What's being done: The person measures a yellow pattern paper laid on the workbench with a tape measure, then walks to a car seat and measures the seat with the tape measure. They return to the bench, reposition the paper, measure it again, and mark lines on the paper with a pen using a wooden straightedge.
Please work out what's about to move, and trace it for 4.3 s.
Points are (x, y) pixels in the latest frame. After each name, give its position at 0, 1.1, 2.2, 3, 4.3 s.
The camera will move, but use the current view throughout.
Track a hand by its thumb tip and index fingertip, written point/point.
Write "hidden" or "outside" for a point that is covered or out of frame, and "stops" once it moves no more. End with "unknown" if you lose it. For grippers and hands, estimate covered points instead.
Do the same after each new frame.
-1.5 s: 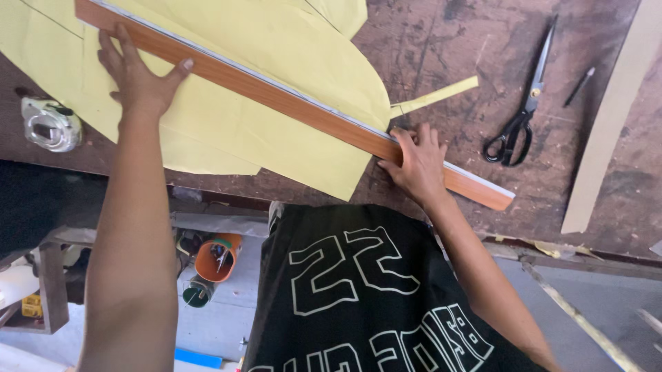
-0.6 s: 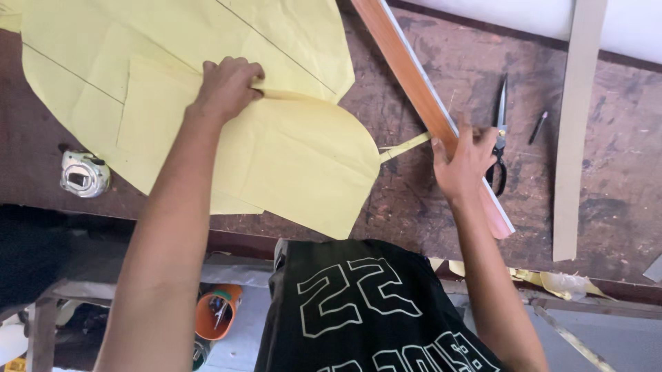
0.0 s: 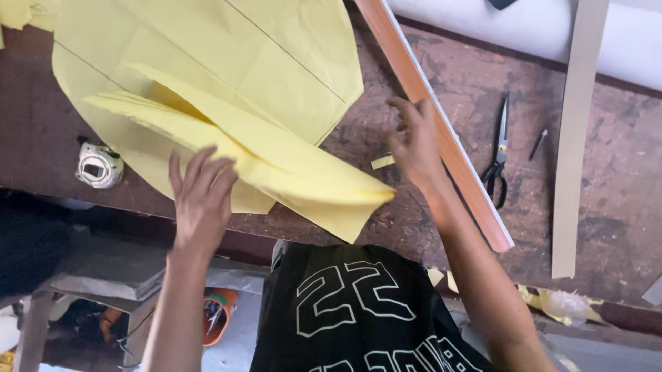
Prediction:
folded yellow pattern paper: (259, 155) (251, 110) (380, 97) (332, 110) (282, 129)
left hand: (228, 186)/(234, 178) (226, 178)/(177, 166) (314, 156)/(333, 124) (270, 140)/(252, 130) (246, 163)/(238, 157)
right hand: (380, 127)/(388, 100) (342, 132)/(334, 100) (474, 122)/(483, 57) (405, 140)/(400, 92) (372, 159)/(386, 134)

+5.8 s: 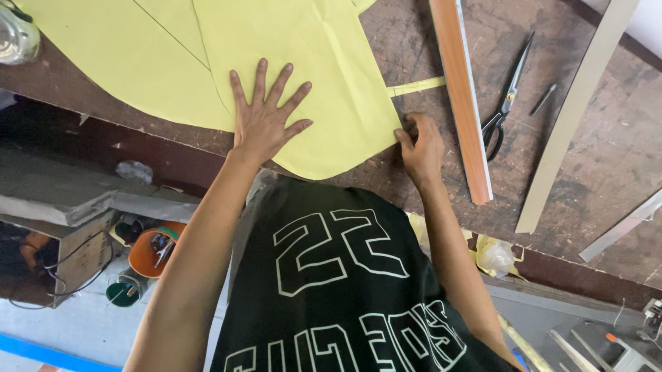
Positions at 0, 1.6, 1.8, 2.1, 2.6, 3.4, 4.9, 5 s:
folded yellow pattern paper: (295, 62) (284, 36) (276, 43) (293, 50) (284, 46) (296, 44) (301, 76) (301, 76)
silver tape measure with yellow blade: (14, 36) (14, 36) (14, 36) (14, 36) (14, 36) (14, 36) (9, 18) (6, 18)
left hand: (316, 122)/(314, 80) outside outside outside outside outside (61, 26)/outside (54, 27)/outside
right hand: (396, 128)/(408, 113) (346, 142)/(359, 102) (351, 145)/(368, 109) (389, 146)/(419, 133) (401, 120)/(410, 116) (422, 64)/(431, 66) (433, 131)/(450, 115) (432, 139)/(447, 124)

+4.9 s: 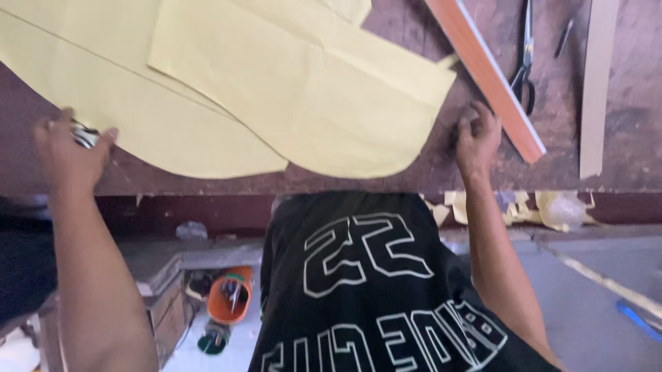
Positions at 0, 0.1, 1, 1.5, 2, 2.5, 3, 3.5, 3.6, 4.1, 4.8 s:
silver tape measure with yellow blade: (83, 136) (81, 138) (409, 212) (394, 197) (401, 201) (394, 199) stops
left hand: (119, 129)/(59, 103) (114, 131)/(54, 106) (419, 217)/(389, 173) (408, 197)/(393, 164) (404, 197)/(383, 171) stops
right hand: (461, 107)/(473, 86) (462, 115)/(472, 95) (400, 195)/(392, 191) (417, 95)/(416, 92) (437, 56)/(435, 46) (499, 44)/(492, 39) (538, 29)/(561, 1) (512, 24)/outside (511, 26)/outside (507, 29)/(535, 0) (575, 36)/(580, 25)

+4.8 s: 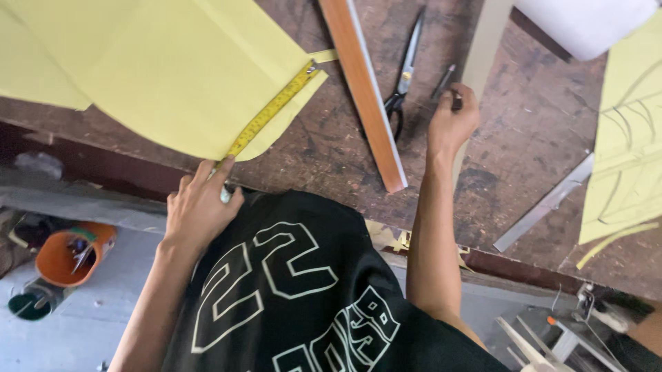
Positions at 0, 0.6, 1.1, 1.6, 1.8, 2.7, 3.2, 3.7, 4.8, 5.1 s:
silver tape measure with yellow blade: (220, 190) (224, 189) (230, 189) (234, 189) (235, 187) (238, 183) (239, 183) (240, 182) (238, 182) (235, 185)
short black pen: (444, 81) (444, 81) (428, 71) (293, 144) (286, 141) (285, 135) (282, 133) (279, 132) (276, 134) (307, 126)
right hand: (450, 82)/(457, 73) (452, 74)/(490, 48) (415, 72)/(412, 56) (282, 150)/(276, 140) (276, 147)/(270, 138) (277, 141)/(269, 132) (273, 135)/(267, 130) (271, 132)/(266, 127) (269, 134)/(265, 131) (299, 129)/(295, 124)

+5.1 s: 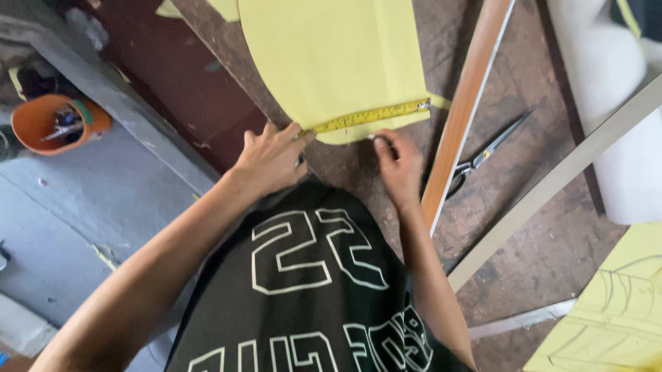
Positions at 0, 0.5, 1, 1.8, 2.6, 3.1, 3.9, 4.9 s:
silver tape measure with yellow blade: (295, 156) (262, 77) outside outside outside outside outside outside
short black pen: (385, 145) (409, 164) (369, 89) (375, 96) (348, 56) (343, 52) (354, 40) (356, 29)
left hand: (305, 168)/(313, 132) (277, 87)/(286, 40) outside outside outside outside outside outside
right hand: (379, 143)/(377, 137) (420, 128)/(409, 132) (351, 78)/(378, 49) (356, 88)/(385, 62) (340, 55)/(339, 41) (335, 54)/(333, 37) (349, 31)/(349, 29) (347, 22)/(349, 20)

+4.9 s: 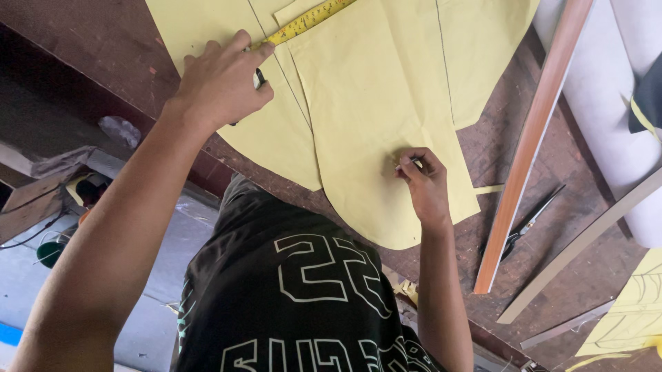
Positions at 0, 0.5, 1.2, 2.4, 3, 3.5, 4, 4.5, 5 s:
silver tape measure with yellow blade: (254, 79) (255, 78) (255, 78) (332, 216) (364, 256) (368, 257) (367, 251) (366, 256) (368, 257)
short black pen: (412, 164) (413, 163) (412, 162) (465, 254) (456, 240) (467, 226) stops
left hand: (264, 88)/(264, 46) (264, 88)/(262, 47) (264, 86)/(263, 46) (344, 223)/(352, 185) (375, 264)/(377, 231) stops
right hand: (403, 159)/(404, 156) (404, 156)/(403, 154) (402, 156)/(401, 152) (471, 228)/(469, 224) (440, 231)/(467, 210) (456, 216)/(480, 198) stops

